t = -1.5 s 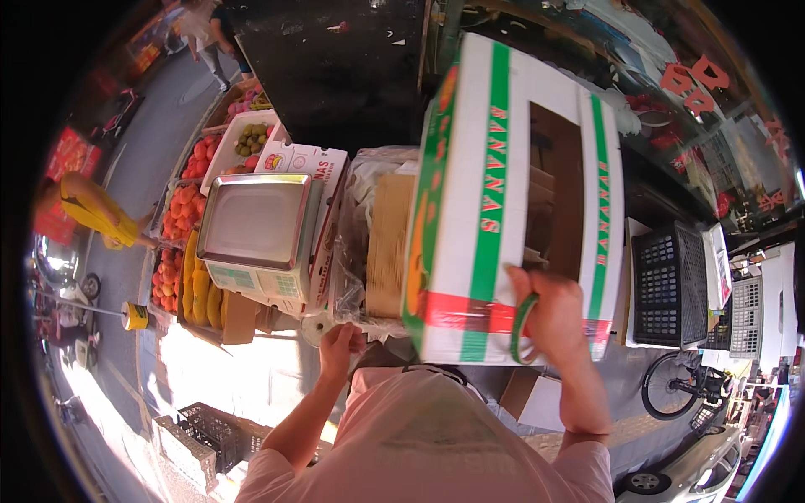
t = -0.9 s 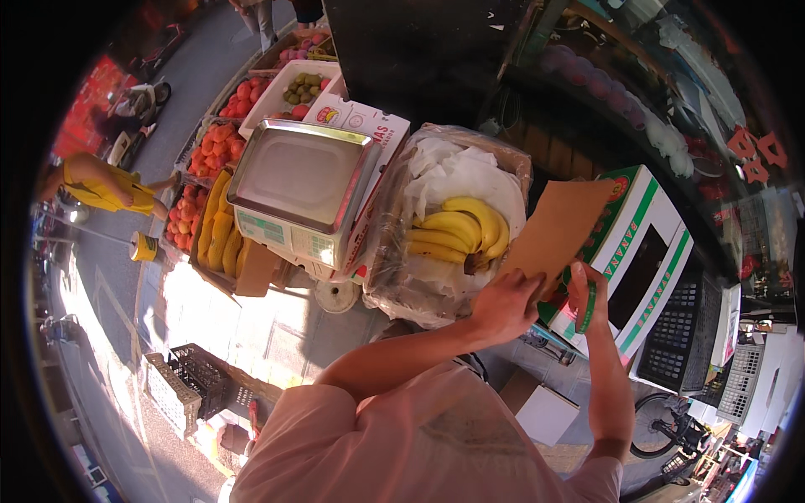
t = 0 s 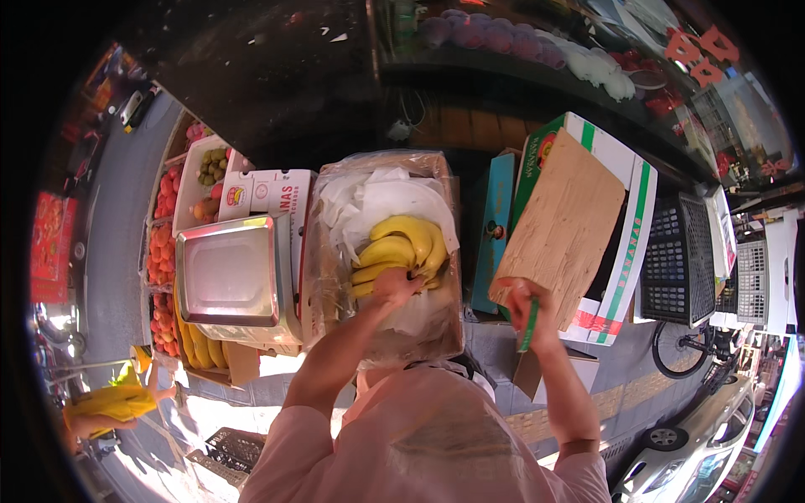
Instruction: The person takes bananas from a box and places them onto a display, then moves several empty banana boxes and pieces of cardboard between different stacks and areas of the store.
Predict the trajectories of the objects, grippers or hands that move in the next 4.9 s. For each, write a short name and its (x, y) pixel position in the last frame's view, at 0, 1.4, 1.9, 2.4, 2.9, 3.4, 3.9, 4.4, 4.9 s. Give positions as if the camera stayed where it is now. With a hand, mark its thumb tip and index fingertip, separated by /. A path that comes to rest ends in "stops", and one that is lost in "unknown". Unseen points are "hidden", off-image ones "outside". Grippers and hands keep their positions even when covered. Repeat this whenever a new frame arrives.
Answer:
thin wooden board: (560, 229) (555, 276) stops
large bunch of bananas: (402, 254) (435, 284) (439, 292) (408, 276) (347, 266) (338, 271) (337, 271) (289, 238) (350, 338)
green tape roll: (528, 324) hidden hidden (452, 303) (413, 328) (415, 315) (414, 346) (414, 326) (412, 367)
white foam packing sheet: (409, 314) (359, 380) (330, 333) (360, 366) (370, 336) (384, 322) (368, 333) (392, 285) (392, 285)
left hand: (423, 280)/(406, 282) (424, 334)/(403, 319) (434, 369)/(409, 358) (399, 314)/(382, 308) (326, 251)/(326, 273) (305, 249)/(306, 273) (300, 242)/(304, 270) (237, 215)/(244, 248) (337, 378)/(333, 370)
right hand: (516, 280)/(500, 284) (450, 295)/(409, 295) (451, 273)/(409, 272) (414, 272)/(382, 279) (385, 299)/(386, 293) (400, 291)/(405, 288) (406, 327)/(410, 323) (404, 301)/(415, 294) (370, 351)/(331, 374)

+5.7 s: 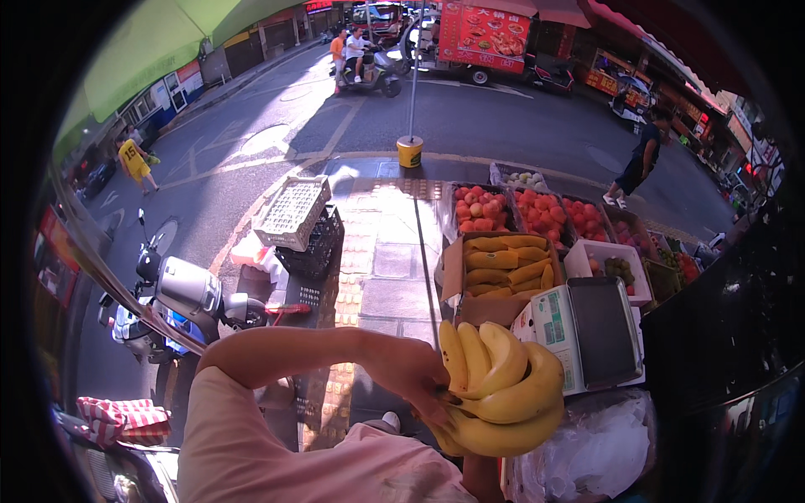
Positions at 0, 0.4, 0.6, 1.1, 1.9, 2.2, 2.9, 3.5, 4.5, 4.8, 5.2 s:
large bunch of bananas: (497, 390) (382, 270) (366, 215) (388, 131) (473, 74) (491, 75) (516, 77) (497, 77) (393, 68) (375, 69) (361, 72)
green tape roll: (487, 362) (434, 285) (409, 224) (416, 133) (482, 94) (498, 86) hidden hidden hidden hidden hidden
single bruised banana: (518, 396) (377, 262) (356, 208) (373, 126) (475, 75) (497, 76) (517, 78) (499, 77) (393, 60) (373, 62) (358, 64)
left hand: (450, 408)/(440, 399) (385, 215)/(400, 246) (364, 182)/(382, 195) (383, 115)/(390, 117) (469, 63)/(472, 63) (497, 70)/(495, 68) (510, 66)/(513, 68) (493, 68)/(490, 66) (394, 62)/(389, 64) (372, 63)/(369, 66) (356, 64)/(355, 68)
right hand: (485, 373)/(481, 342) (425, 255)/(400, 249) (403, 207)/(385, 208) (411, 127)/(404, 129) (482, 82)/(475, 79) (503, 84)/(500, 80) (520, 86)/(523, 83) (490, 86)/(497, 86) (390, 72)/(389, 72) (374, 72)/(372, 74) (361, 75)/(358, 78)

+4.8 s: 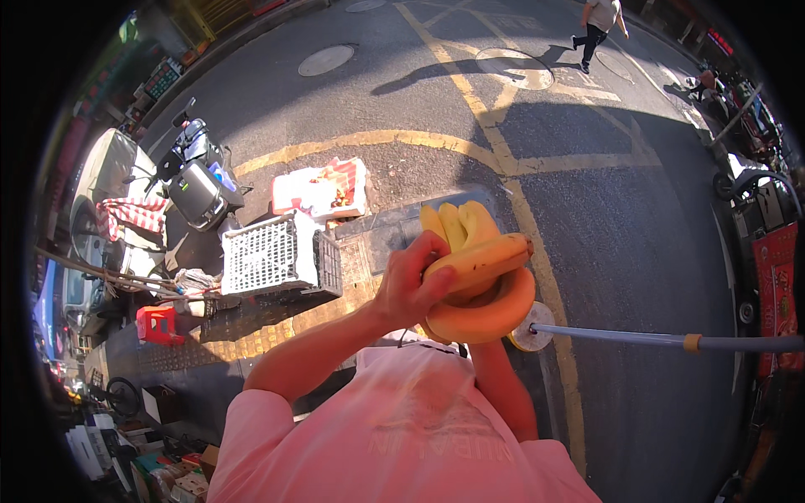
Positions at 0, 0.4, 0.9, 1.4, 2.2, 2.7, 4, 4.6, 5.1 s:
large bunch of bananas: (475, 274) (454, 220) (460, 208) (476, 213) (466, 214) (452, 211) (448, 235) (458, 240) (492, 228)
green tape roll: hidden hidden hidden hidden hidden hidden (509, 237) (524, 254) (534, 264)
single bruised banana: (478, 260) (454, 193) (466, 184) (484, 179) (393, 84) (312, 190) hidden hidden hidden
left hand: (450, 270)/(441, 259) (414, 199)/(413, 201) (452, 210)/(448, 182) (464, 189)/(462, 179) (335, 113)/(367, 119) (308, 191)/(302, 197) (425, 234)/(445, 224) (456, 201)/(473, 228) (530, 184)/(533, 216)
right hand: (491, 265)/(503, 246) (475, 215)/(482, 203) (472, 200)/(479, 189) (496, 205)/(500, 194) (468, 204)/(468, 193) (452, 176)/(453, 169) (517, 226)/(509, 219) (521, 250)/(512, 241) (525, 248)/(519, 229)

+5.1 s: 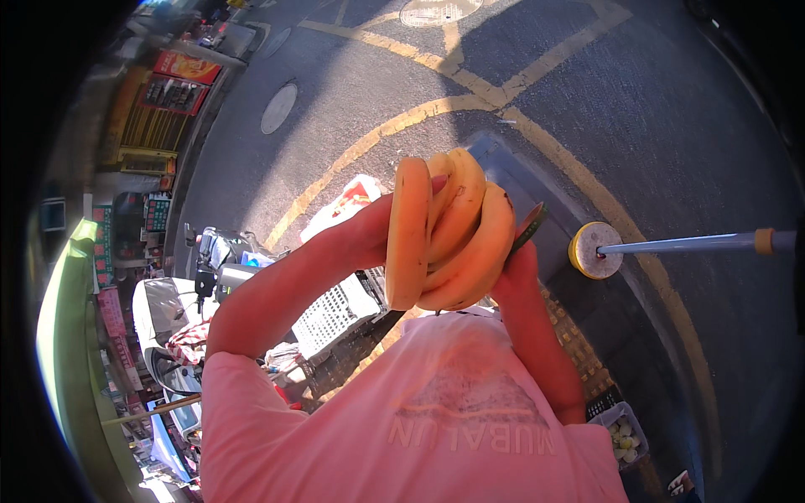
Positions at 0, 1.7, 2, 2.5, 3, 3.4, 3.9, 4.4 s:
large bunch of bananas: (447, 233) (684, 445) (709, 463) (713, 496) outside outside outside outside
green tape roll: (528, 231) (683, 463) (695, 483) outside outside outside outside outside
left hand: (442, 171)/(477, 197) (711, 445)/(698, 451) (730, 463)/(716, 469) (725, 497)/(714, 500) unknown
right hand: (509, 218)/(490, 202) (688, 456)/(694, 444) (700, 477)/(707, 470) outside/(706, 502) outside outside outside outside

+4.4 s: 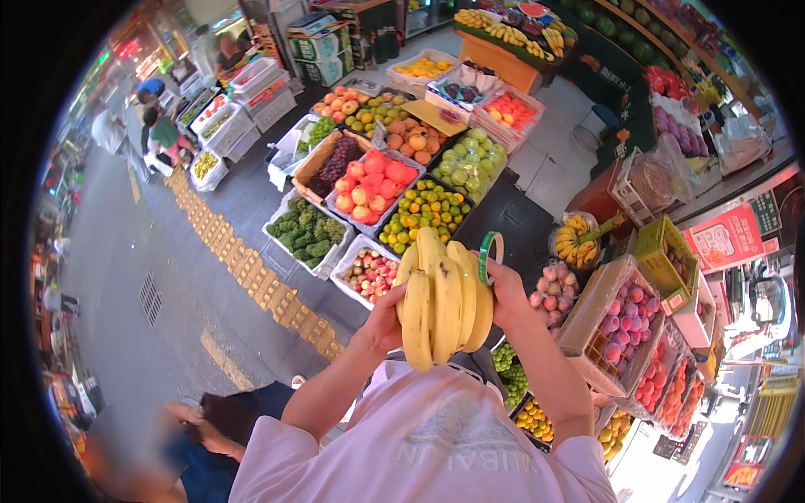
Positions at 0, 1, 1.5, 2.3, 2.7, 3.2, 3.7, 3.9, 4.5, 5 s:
large bunch of bananas: (443, 299) (534, 131) (537, 96) (545, 83) (537, 88) (530, 99) stops
green tape roll: (491, 258) (556, 101) (549, 74) (542, 57) (544, 63) (539, 75) (539, 78) stops
left hand: (407, 283)/(437, 281) (505, 122)/(517, 124) (518, 88)/(526, 89) (533, 77)/(530, 76) (530, 90)/(522, 86) (518, 97)/(516, 96) (510, 103)/(511, 100) (507, 108)/(509, 105) (512, 103)/(513, 99) (515, 99)/(514, 96)
right hand: (480, 256)/(465, 253) (554, 99)/(542, 102) (549, 71)/(541, 76) (545, 56)/(537, 60) (543, 60)/(533, 63) (537, 72)/(526, 78) (536, 77)/(525, 81) stops

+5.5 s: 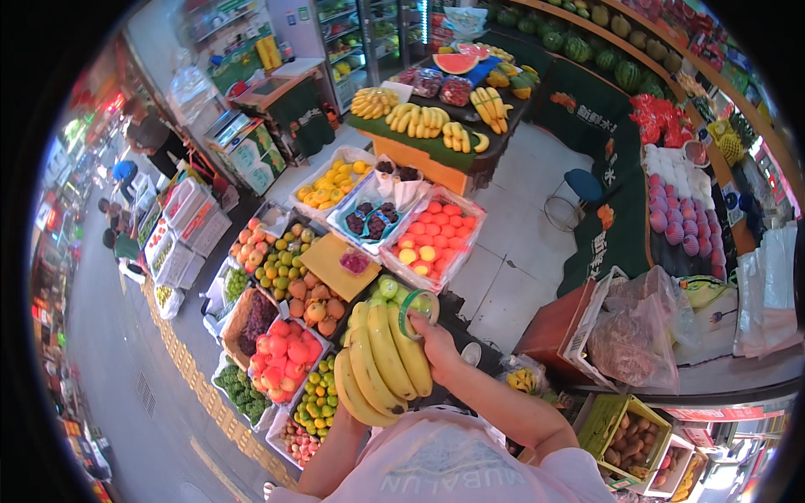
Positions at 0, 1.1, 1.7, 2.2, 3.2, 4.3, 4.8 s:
large bunch of bananas: (382, 362) (540, 153) (540, 106) (530, 81) (519, 87) (499, 101) (499, 102)
green tape roll: (419, 314) (565, 141) (544, 92) (523, 71) (510, 88) (519, 78) (510, 96)
left hand: (359, 353)/(375, 334) (519, 143)/(534, 145) (526, 99)/(532, 99) (525, 74)/(524, 80) (531, 85)/(521, 89) (508, 94)/(501, 96) (517, 100)/(511, 102)
right hand: (415, 314)/(403, 310) (559, 141)/(550, 141) (541, 95)/(532, 95) (522, 76)/(517, 80) (514, 86)/(514, 95) (515, 77)/(515, 81) (510, 95)/(508, 92)

